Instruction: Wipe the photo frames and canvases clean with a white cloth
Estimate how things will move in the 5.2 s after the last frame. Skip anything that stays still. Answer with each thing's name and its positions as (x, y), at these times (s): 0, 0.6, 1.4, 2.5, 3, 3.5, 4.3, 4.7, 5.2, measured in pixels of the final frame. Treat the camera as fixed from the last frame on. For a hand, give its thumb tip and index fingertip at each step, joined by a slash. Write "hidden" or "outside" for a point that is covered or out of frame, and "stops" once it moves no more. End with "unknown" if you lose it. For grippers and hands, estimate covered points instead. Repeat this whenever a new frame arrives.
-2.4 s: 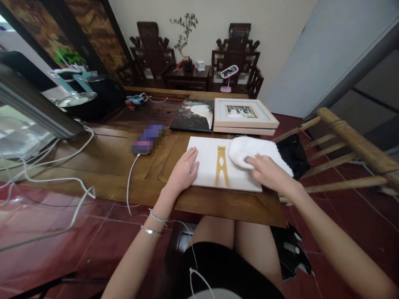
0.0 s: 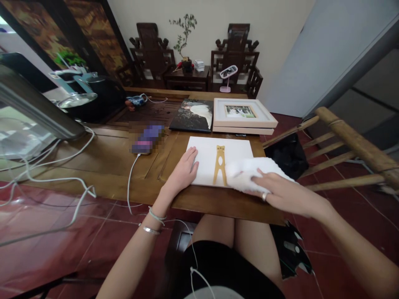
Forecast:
white cloth: (257, 175) (256, 166) (232, 149) (227, 173) (227, 147) (218, 171) (223, 139) (257, 160) (252, 149)
left hand: (198, 162)/(199, 151) (198, 162)/(200, 151) (198, 162)/(199, 151) (196, 161)/(199, 150) (197, 161)/(199, 150) (185, 149)/(192, 143) (197, 159)/(200, 151) (200, 162)/(201, 152) unknown
right hand: (260, 190)/(249, 189) (254, 180)/(242, 181) (219, 157)/(214, 156) (221, 196)/(208, 192) (216, 157)/(209, 156) (214, 191)/(207, 194) (207, 137)/(208, 138) (251, 169)/(249, 173) (241, 152)/(241, 149)

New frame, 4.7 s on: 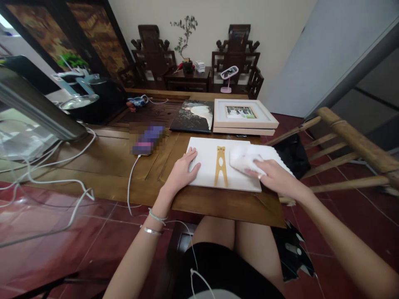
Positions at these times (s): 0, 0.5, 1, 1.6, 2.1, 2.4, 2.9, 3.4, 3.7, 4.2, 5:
white cloth: (257, 161) (252, 149) (259, 174) (244, 150) (235, 179) (233, 151) (227, 178) (224, 148) (210, 165) (223, 144) (253, 151)
right hand: (251, 170)/(249, 174) (242, 153)/(241, 150) (251, 189)/(250, 191) (230, 145)/(229, 148) (237, 200)/(225, 202) (221, 160)/(218, 160) (217, 203)/(206, 197) (211, 158)/(204, 155) (203, 186)/(194, 187) (204, 149)/(207, 150) (243, 154)/(247, 160)

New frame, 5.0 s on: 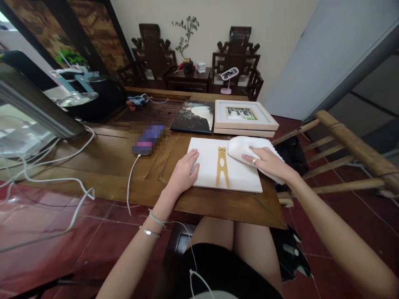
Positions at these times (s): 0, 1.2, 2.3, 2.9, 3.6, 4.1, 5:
white cloth: (254, 153) (262, 177) (264, 186) (239, 154) (238, 156) (231, 168) (216, 169)
left hand: (198, 164)/(200, 153) (199, 164)/(201, 153) (199, 164)/(201, 153) (199, 163)/(202, 154) (196, 162)/(201, 153) (196, 162)/(201, 154) (189, 155)/(192, 148)
right hand: (244, 155)/(248, 162) (255, 193)/(254, 195) (262, 207)/(259, 207) (228, 163)/(222, 164) (231, 167)/(225, 167) (221, 187)/(211, 183) (212, 190)/(202, 193)

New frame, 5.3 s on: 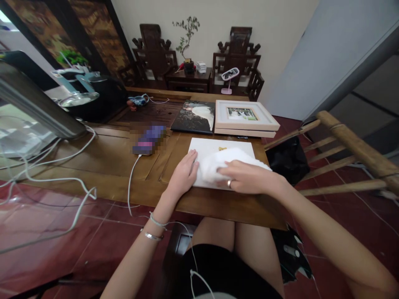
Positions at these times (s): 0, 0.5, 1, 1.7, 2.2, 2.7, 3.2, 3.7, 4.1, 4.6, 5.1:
white cloth: (231, 166) (209, 142) (256, 153) (250, 146) (263, 186) (252, 153) (258, 168) (256, 165) (236, 156) (233, 177) (230, 151)
right hand: (226, 178)/(222, 182) (196, 146)/(197, 147) (248, 162)/(250, 167) (241, 147)/(244, 152) (255, 201)/(255, 207) (241, 154)/(244, 160) (247, 177)/(252, 184) (247, 168)/(247, 171) (221, 164)/(217, 166) (229, 194)/(223, 197) (218, 162)/(210, 160)

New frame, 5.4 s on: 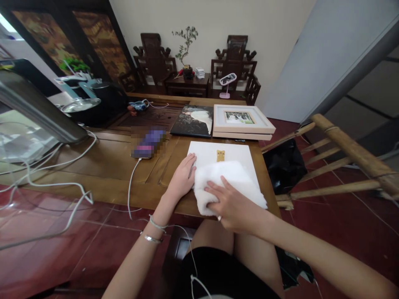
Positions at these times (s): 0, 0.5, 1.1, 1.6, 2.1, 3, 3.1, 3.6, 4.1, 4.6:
white cloth: (227, 186) (230, 151) (222, 173) (208, 145) (253, 149) (247, 147) (247, 148) (256, 188) (247, 146) (260, 189)
right hand: (218, 209)/(208, 207) (214, 156)/(210, 156) (224, 188)/(221, 194) (192, 147)/(197, 150) (240, 146)/(242, 149) (235, 149)/(238, 150) (235, 151)/(239, 155) (256, 207)/(261, 211) (237, 145)/(239, 148) (254, 208)/(254, 210)

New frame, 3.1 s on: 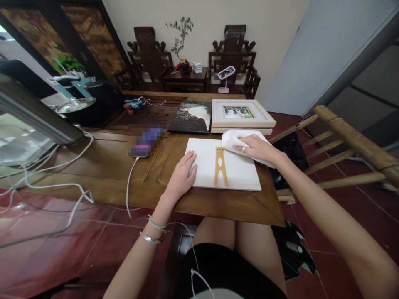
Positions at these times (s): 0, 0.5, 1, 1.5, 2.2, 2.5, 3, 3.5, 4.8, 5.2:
white cloth: (247, 144) (256, 184) (247, 142) (260, 185) (231, 154) (233, 184) (232, 149) (229, 181) (223, 150) (206, 141)
right hand: (234, 147)/(239, 151) (257, 204)/(261, 207) (236, 141)/(238, 144) (254, 204)/(255, 206) (216, 160)/(215, 163) (228, 206)/(216, 206) (217, 151)/(220, 155) (223, 206)/(208, 202) (211, 156)/(216, 160) (191, 142)/(195, 144)

